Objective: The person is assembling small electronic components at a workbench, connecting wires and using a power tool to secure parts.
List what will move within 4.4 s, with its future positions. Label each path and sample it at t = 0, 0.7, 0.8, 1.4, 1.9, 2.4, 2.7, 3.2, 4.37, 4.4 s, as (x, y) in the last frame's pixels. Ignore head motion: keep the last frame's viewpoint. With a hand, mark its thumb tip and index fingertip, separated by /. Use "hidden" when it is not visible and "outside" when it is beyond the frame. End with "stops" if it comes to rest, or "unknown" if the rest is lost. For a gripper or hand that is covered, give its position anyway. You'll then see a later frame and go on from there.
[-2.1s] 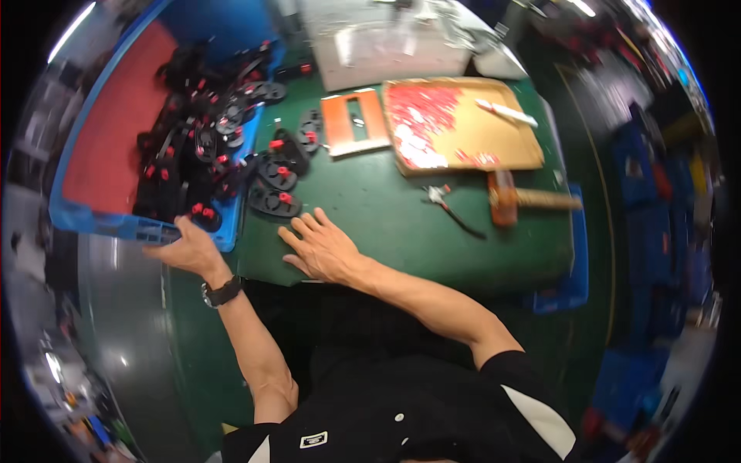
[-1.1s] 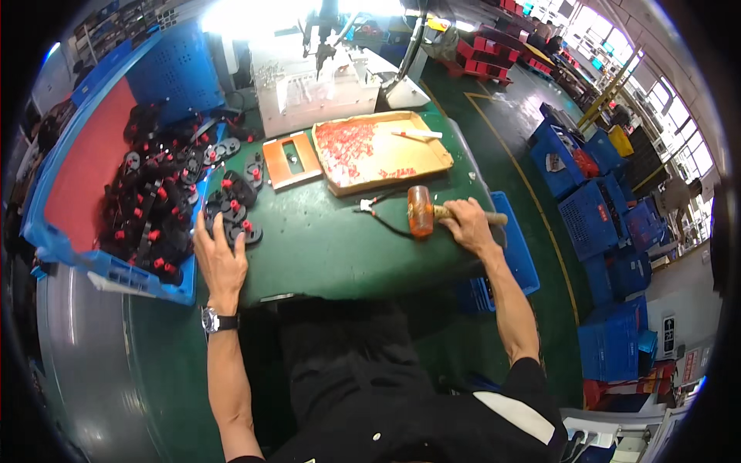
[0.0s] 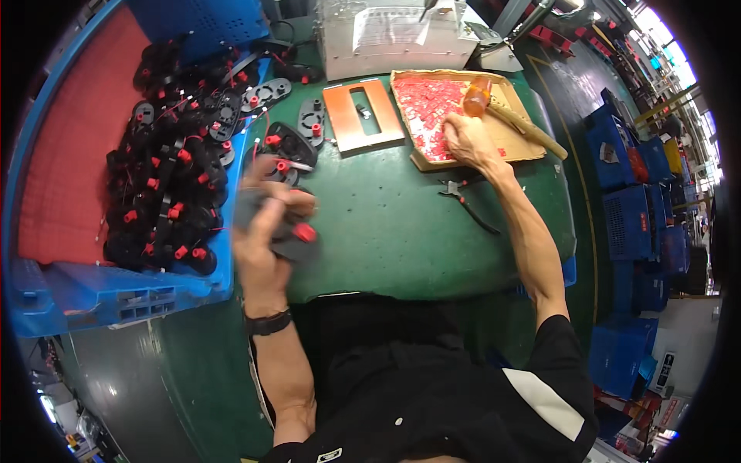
black and red power screwdriver: outside outside outside outside outside outside outside (556, 99) (511, 159) (510, 158)
black oval plastic housing with wire: (276, 226) (356, 235) (348, 226) (400, 243) (391, 262) (392, 260) (399, 263) (388, 254) (385, 260) (384, 260)
small red clip: hidden (426, 219) (423, 220) (419, 242) (399, 243) (399, 244) (410, 255) (405, 243) stops
left hand: (276, 200)/(267, 164) (355, 229)/(327, 233) (352, 233)/(320, 231) (416, 253)/(410, 226) (401, 249)/(409, 250) (402, 244)/(407, 252) (414, 246)/(412, 258) (405, 236)/(406, 248) (392, 240)/(405, 248) (392, 240)/(405, 248)
right hand: (445, 125)/(445, 126) (432, 224)/(433, 218) (431, 225)/(431, 221) (430, 245)/(429, 239) (410, 244)/(413, 243) (420, 234)/(421, 221) unknown

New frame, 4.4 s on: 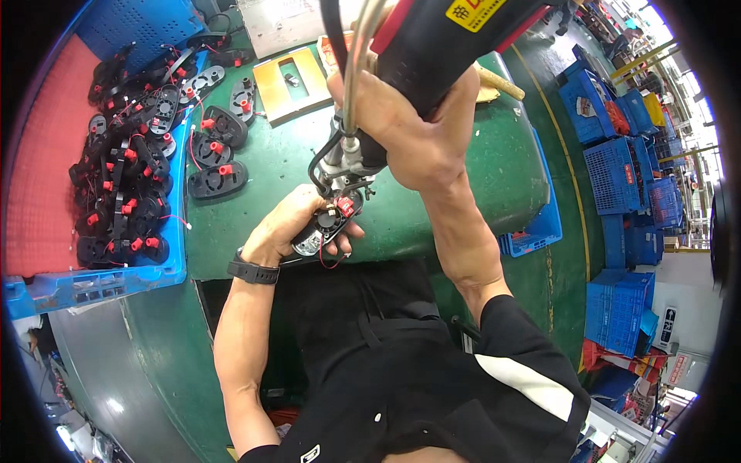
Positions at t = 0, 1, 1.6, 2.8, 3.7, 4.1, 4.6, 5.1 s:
black and red power screwdriver: (411, 75) (455, 4) hidden hidden hidden outside (430, 5) (433, 65)
black oval plastic housing with wire: (328, 223) (349, 219) (563, 194) hidden hidden hidden hidden hidden
black oval plastic housing with wire: (218, 181) (218, 181) (228, 183) (321, 213) (325, 217) (333, 218) (323, 214) (325, 219)
small red clip: hidden hidden hidden (388, 110) (334, 197) (346, 200) stops
left hand: (333, 201)/(349, 209) (340, 211)/(347, 205) (233, 186)/(217, 145) (334, 201)/(339, 184) (332, 199)/(346, 200) (341, 201)/(357, 203) (338, 189)/(352, 204) (330, 194)/(352, 202)
right hand: (315, 89)/(348, 41) (453, 4)/outside (572, 198)/(565, 202) (390, 110)/(390, 112) (336, 148)/(336, 143) unknown

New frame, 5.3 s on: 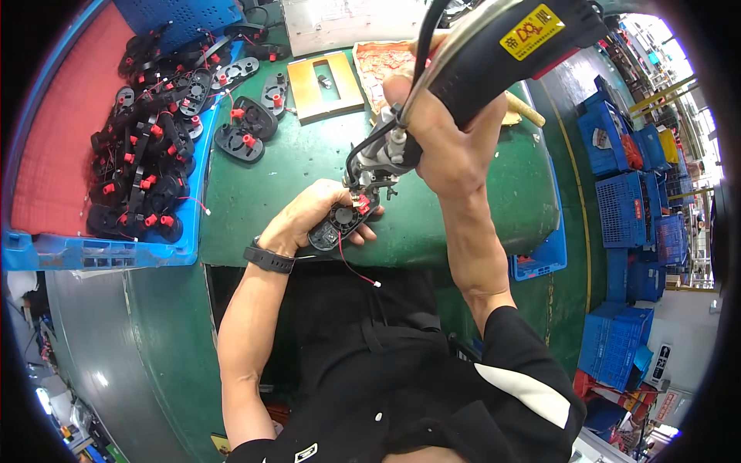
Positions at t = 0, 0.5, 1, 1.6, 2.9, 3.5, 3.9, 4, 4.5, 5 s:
black and red power screwdriver: (452, 87) (447, 89) (437, 94) hidden hidden hidden hidden hidden hidden outside
black oval plastic housing with wire: (343, 221) (341, 221) (341, 222) (370, 220) hidden hidden hidden hidden hidden hidden
black oval plastic housing with wire: (239, 142) (239, 142) (239, 142) (239, 142) (337, 193) (352, 194) (345, 191) (350, 191) (353, 201) (356, 200)
small red clip: (361, 204) (360, 204) (359, 206) (377, 198) hidden hidden hidden hidden hidden hidden
small red clip: hidden hidden hidden hidden hidden (355, 178) (355, 178) (360, 176) (364, 183) (371, 183)
left hand: (354, 198)/(371, 206) (351, 196)/(371, 204) (346, 198)/(371, 203) (368, 201)/(372, 193) (307, 181)/(337, 176) (356, 192)/(365, 178) (357, 196)/(355, 176) (362, 193)/(361, 177) (363, 186)/(369, 180) (367, 183)/(371, 180)
right hand: (379, 94)/(406, 45) (382, 91)/(412, 49) (357, 112)/(379, 75) (377, 203)/(381, 168) (392, 103)/(395, 101) (360, 180)/(357, 174) (362, 178)/(361, 173) (366, 175)/(366, 172) (367, 172)/(366, 168) unknown

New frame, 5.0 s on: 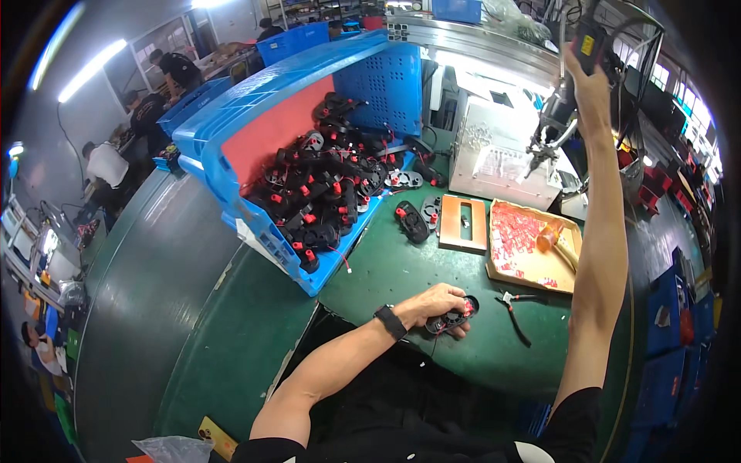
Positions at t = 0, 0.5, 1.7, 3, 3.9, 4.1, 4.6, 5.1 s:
black and red power screwdriver: (575, 75) (555, 167) (514, 231) (464, 91) stops
black oval plastic housing with wire: (452, 315) (445, 312) (455, 315) (617, 368) hidden hidden hidden hidden
black oval plastic housing with wire: (411, 221) (411, 221) (411, 221) (412, 217) (420, 283) (432, 284) (442, 300) (452, 304)
small red clip: hidden hidden hidden hidden (507, 260) (505, 264) (451, 288) (461, 293)
left hand: (465, 305)/(467, 305) (460, 304)/(462, 307) (462, 310)/(462, 308) (423, 222)/(409, 199) (428, 288)/(432, 276) (440, 283)/(445, 274) (452, 294)/(458, 293) (460, 295)/(466, 297)
right hand: (561, 47)/(562, 42) (551, 140)/(555, 133) (496, 243)/(511, 232) (624, 377)/(618, 376) (507, 261)/(513, 258) (505, 271)/(505, 272) (457, 292)/(461, 290) (566, 148)/(580, 142)

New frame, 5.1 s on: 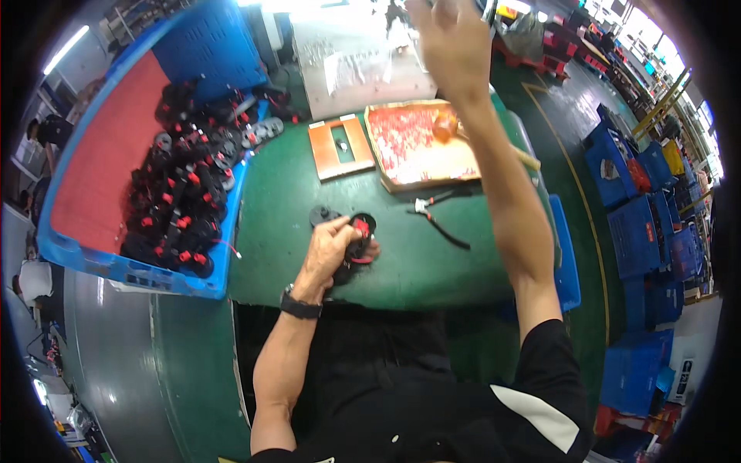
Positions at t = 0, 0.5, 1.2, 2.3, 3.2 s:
black and red power screwdriver: (397, 17) outside (447, 143) (398, 128) hidden
black oval plastic housing with wire: (354, 244) (316, 277) (332, 258) (350, 259) (566, 225)
black oval plastic housing with wire: (326, 220) (326, 220) (326, 220) (326, 220) (334, 237)
left hand: (360, 230)/(369, 230) (363, 229)/(373, 235) (354, 232)/(362, 238) (349, 236)/(356, 236) (335, 252)/(342, 212)
right hand: (410, 22)/(427, 10) outside (380, 137)/(399, 105) (351, 139)/(365, 120) (559, 228)/(564, 224)

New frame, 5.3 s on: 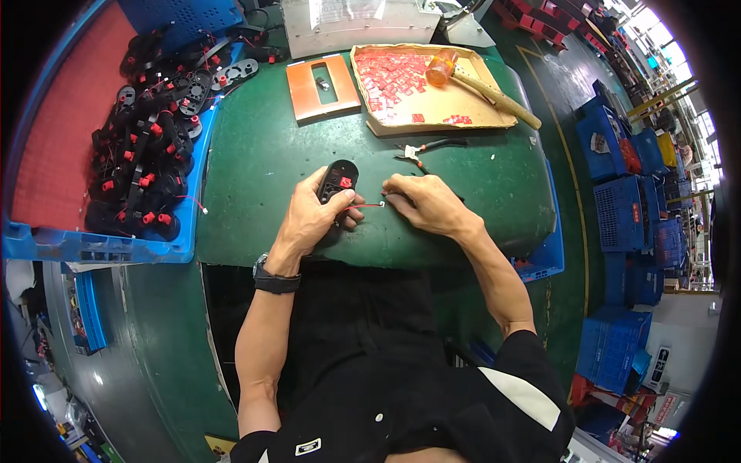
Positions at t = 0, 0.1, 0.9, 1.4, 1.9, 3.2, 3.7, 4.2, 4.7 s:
black and red power screwdriver: hidden hidden hidden hidden outside (427, 88) (428, 91) hidden hidden
black oval plastic housing with wire: (336, 194) (337, 194) (343, 201) (349, 200) (356, 215) (339, 214) (339, 214) (403, 200) (563, 162)
small red clip: (384, 192) (385, 195) (348, 192) (354, 188) (370, 201) (354, 201) (354, 203) hidden hidden
left hand: (354, 190)/(354, 178) (355, 191)/(353, 182) (356, 202)/(359, 190) (351, 191)/(359, 193) (362, 201)/(370, 205) (355, 199)/(361, 206) (352, 204)/(361, 202) (397, 216)/(383, 195) (173, 205)/(161, 186)
right hand: (391, 194)/(391, 184) (394, 203)/(393, 191) (361, 193)/(361, 187) (367, 189)/(366, 180) unknown

